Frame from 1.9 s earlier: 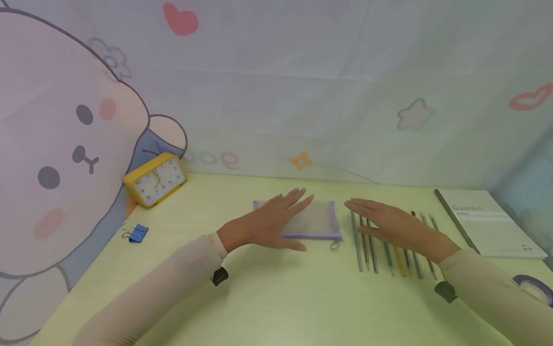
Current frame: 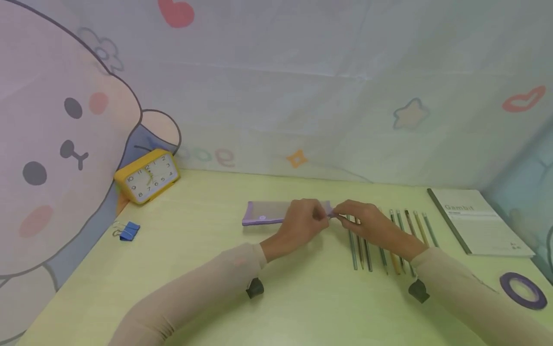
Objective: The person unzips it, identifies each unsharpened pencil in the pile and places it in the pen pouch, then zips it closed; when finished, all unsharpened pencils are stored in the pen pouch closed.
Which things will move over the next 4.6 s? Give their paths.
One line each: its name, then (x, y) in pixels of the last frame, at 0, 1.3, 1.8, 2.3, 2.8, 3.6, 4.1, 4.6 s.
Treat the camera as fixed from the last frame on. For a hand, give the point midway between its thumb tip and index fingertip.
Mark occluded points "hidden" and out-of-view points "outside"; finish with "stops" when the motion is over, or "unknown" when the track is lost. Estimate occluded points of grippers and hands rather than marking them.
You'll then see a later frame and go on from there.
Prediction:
left hand: (321, 217) (302, 211) (277, 206) (235, 199) (241, 210) (263, 216) (273, 211) (274, 206)

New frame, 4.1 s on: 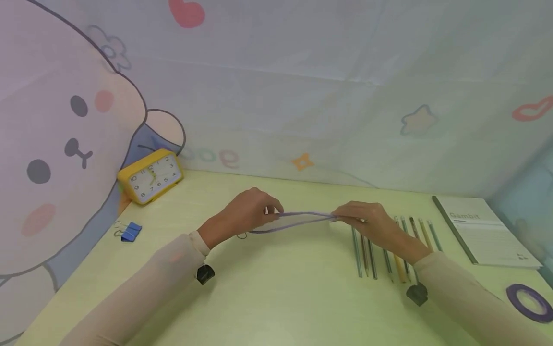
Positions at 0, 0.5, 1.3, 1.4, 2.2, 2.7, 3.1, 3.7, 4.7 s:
tan unsharpened pencil: (430, 247) (430, 247) (430, 247) (430, 247) (437, 256) (419, 208) (351, 236) hidden hidden
left hand: (277, 215) (279, 210) (280, 212) (280, 211) (279, 210) (282, 211) (286, 213) (295, 215) (292, 215)
right hand: (333, 216) (332, 214) (421, 222) (422, 227) (420, 247) (406, 196) (345, 212) (296, 224) (365, 213)

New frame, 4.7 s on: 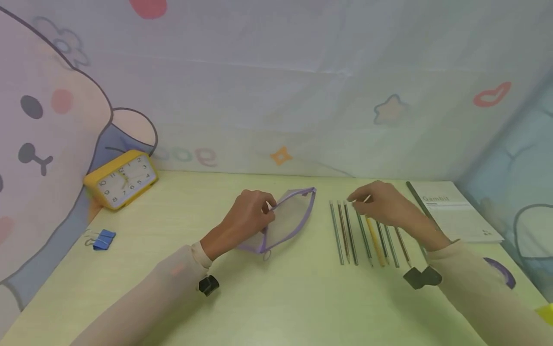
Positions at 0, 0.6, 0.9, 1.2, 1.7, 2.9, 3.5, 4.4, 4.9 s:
gray-green unsharpened pencil: (390, 236) (390, 236) (389, 235) (389, 234) (366, 208) (273, 230) hidden hidden hidden
right hand: (343, 202) (378, 220) (379, 228) (379, 229) (358, 191) (275, 218) (284, 216) (362, 217) unknown

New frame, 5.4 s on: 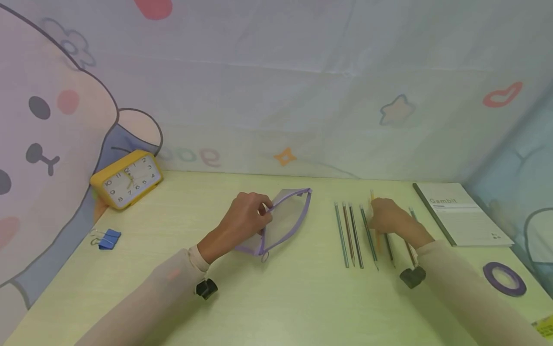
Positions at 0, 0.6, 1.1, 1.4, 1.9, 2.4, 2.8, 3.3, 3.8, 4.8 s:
yellow unsharpened pencil: hidden (316, 232) (284, 230) (280, 227) hidden hidden hidden hidden hidden hidden
dark striped unsharpened pencil: (356, 235) (356, 235) (356, 235) (356, 235) (356, 235) (356, 235) (360, 236) (359, 230) (342, 205) (276, 221)

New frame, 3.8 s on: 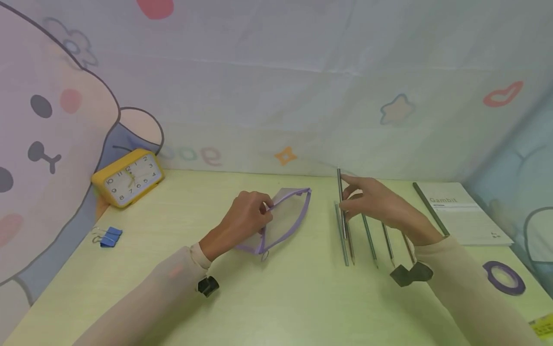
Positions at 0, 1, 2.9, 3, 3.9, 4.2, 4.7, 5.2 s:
dark striped unsharpened pencil: (341, 204) (276, 218) hidden hidden hidden hidden hidden hidden
light teal unsharpened pencil: (341, 236) (341, 236) hidden (333, 232) (297, 228) (283, 218) (275, 205) hidden
right hand: (333, 191) (274, 212) unknown

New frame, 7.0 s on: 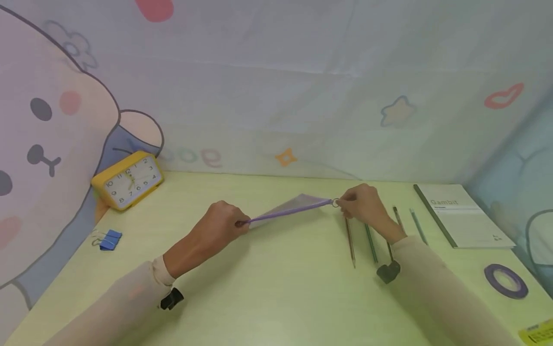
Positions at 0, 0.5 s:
purple mesh zipper pen pouch: (289, 208) (295, 219)
right hand: (332, 202) (337, 231)

